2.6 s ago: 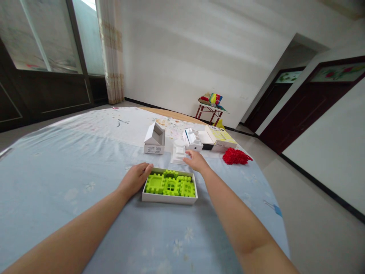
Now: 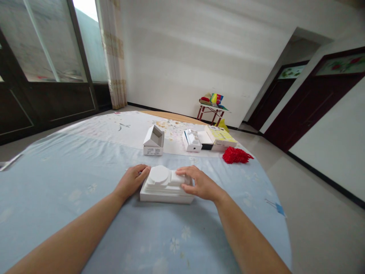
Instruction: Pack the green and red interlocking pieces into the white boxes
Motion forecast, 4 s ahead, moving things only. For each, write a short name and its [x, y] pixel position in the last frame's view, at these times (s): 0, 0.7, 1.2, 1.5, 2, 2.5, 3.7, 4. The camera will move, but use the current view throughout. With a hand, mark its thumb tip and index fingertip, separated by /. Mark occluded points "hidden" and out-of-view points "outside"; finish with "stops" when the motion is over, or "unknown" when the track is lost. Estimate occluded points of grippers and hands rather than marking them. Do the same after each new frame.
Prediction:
white molded plastic insert: [168, 180] [168, 180] [168, 180] [168, 181] [168, 180] [186, 149] [178, 140] [178, 138]
white box of green pieces: [167, 196] [167, 196] [167, 196] [167, 196] [167, 196] [182, 158] [177, 149] [179, 149]
right hand: [183, 187]/[176, 175] [184, 187]/[179, 173] [189, 189]/[188, 159] [193, 203]/[187, 166] [193, 204]/[187, 168] [194, 170]/[203, 149] [174, 151]/[192, 142] [180, 155]/[192, 146]

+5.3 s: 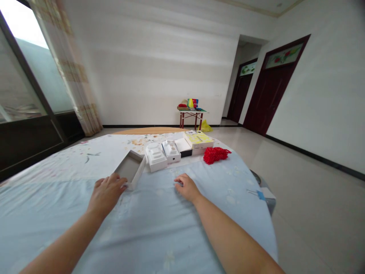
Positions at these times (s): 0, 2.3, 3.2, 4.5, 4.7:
white box with grey interior: [130, 169] [130, 188] stops
pile of red interlocking pieces: [216, 155] [214, 154] [189, 181] [183, 190] [183, 191]
pair of red interlocking pieces: hidden hidden [199, 156] [195, 162] [202, 168]
left hand: [125, 186]/[128, 183] [208, 151]/[206, 150] unknown
right hand: [177, 185]/[174, 182] [218, 150]/[218, 152] [198, 169]/[198, 169] [195, 163]/[197, 160] [203, 169]/[202, 167]

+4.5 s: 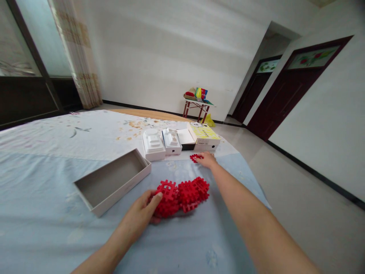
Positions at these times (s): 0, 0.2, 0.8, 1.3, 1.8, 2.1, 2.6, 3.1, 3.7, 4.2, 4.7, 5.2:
white box with grey interior: [114, 179] [114, 179] [114, 179] [114, 179] [113, 180] [92, 158] [60, 175] [24, 185] stops
white box with white interior: hidden hidden hidden hidden [107, 193] [107, 193] [107, 193] [112, 202] [84, 186] [97, 192] [102, 194] [106, 205]
pile of red interlocking pieces: [181, 196] [181, 198] [179, 206] stops
pair of red interlocking pieces: [196, 158] [203, 166] [198, 176] hidden hidden hidden hidden hidden hidden hidden hidden hidden
left hand: [164, 192]/[165, 195] [165, 193]/[165, 194] [147, 187]/[149, 190] [109, 188]/[93, 162] [88, 179]/[96, 173] [57, 169]/[70, 168] [59, 173]/[51, 168] [90, 236]/[107, 220] [112, 202]/[109, 205] [70, 193]/[91, 178] [97, 206]/[101, 205] [85, 186]/[87, 169]
right hand: [196, 159]/[198, 156] [204, 168]/[203, 165] [208, 162]/[204, 159] [105, 265]/[96, 255] [113, 267]/[104, 261] [114, 267]/[105, 260] [114, 268]/[105, 260] [115, 271]/[103, 267] [114, 273]/[104, 266] outside/[102, 270] [132, 237]/[122, 231] [162, 200]/[165, 177]

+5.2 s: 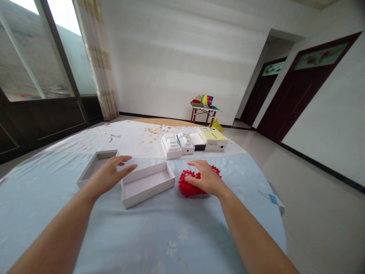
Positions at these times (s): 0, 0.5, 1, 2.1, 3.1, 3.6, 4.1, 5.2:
white box with white interior: [148, 183] [150, 183] [150, 183] [150, 183] [151, 184] [152, 190] stops
small stack of red interlocking pieces: hidden hidden hidden [187, 183] [185, 178] [138, 184] [139, 187] [135, 190]
left hand: [138, 168]/[133, 160] [132, 196]/[132, 165] [132, 191]/[133, 165] [128, 195]/[132, 168] [129, 197]/[132, 168] [129, 202]/[134, 169] stops
right hand: [187, 179]/[187, 164] [187, 183]/[185, 170] [187, 192]/[182, 172] [191, 190]/[183, 174] [184, 185]/[180, 169] [141, 195]/[135, 180] [142, 189]/[139, 175] [137, 188]/[139, 190]

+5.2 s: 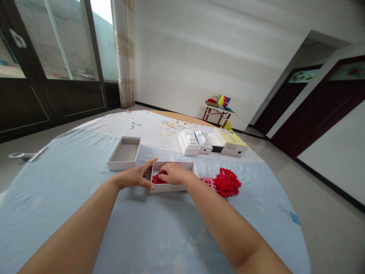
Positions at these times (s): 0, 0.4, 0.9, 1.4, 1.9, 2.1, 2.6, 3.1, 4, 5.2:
small stack of red interlocking pieces: hidden hidden hidden hidden [208, 185] [207, 185] [212, 174] [165, 169] [159, 175] [160, 174]
left hand: [154, 187]/[157, 159] [155, 187]/[158, 159] [155, 184]/[157, 158] [155, 180]/[157, 157] [155, 180]/[157, 158] [155, 180]/[158, 157] [155, 181]/[158, 158] [154, 183]/[159, 157] [153, 183]/[157, 158] [158, 161]/[158, 160]
right hand: [159, 176]/[160, 179] [169, 171]/[162, 168] [186, 164]/[180, 159] [208, 196]/[202, 173] [211, 198]/[202, 175] [212, 197]/[202, 176] [210, 185]/[205, 164] [164, 181]/[157, 163] [165, 172]/[157, 167] [228, 182]/[223, 167]

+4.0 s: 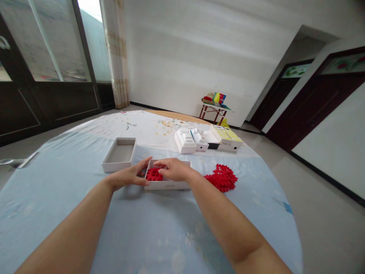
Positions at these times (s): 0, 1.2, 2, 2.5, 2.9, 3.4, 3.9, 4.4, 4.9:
left hand: [148, 183]/[153, 157] [152, 160]/[153, 160] [145, 158]/[150, 160] [148, 158]/[151, 160] [149, 158]/[152, 160] [150, 159]/[152, 161] stops
right hand: [160, 171]/[152, 166] [223, 178]/[218, 163] [222, 195]/[212, 169] [218, 193]/[210, 170] [220, 197]/[213, 172] [219, 193]/[214, 172] [219, 189]/[215, 170] [222, 196]/[218, 168] [234, 207]/[234, 186]

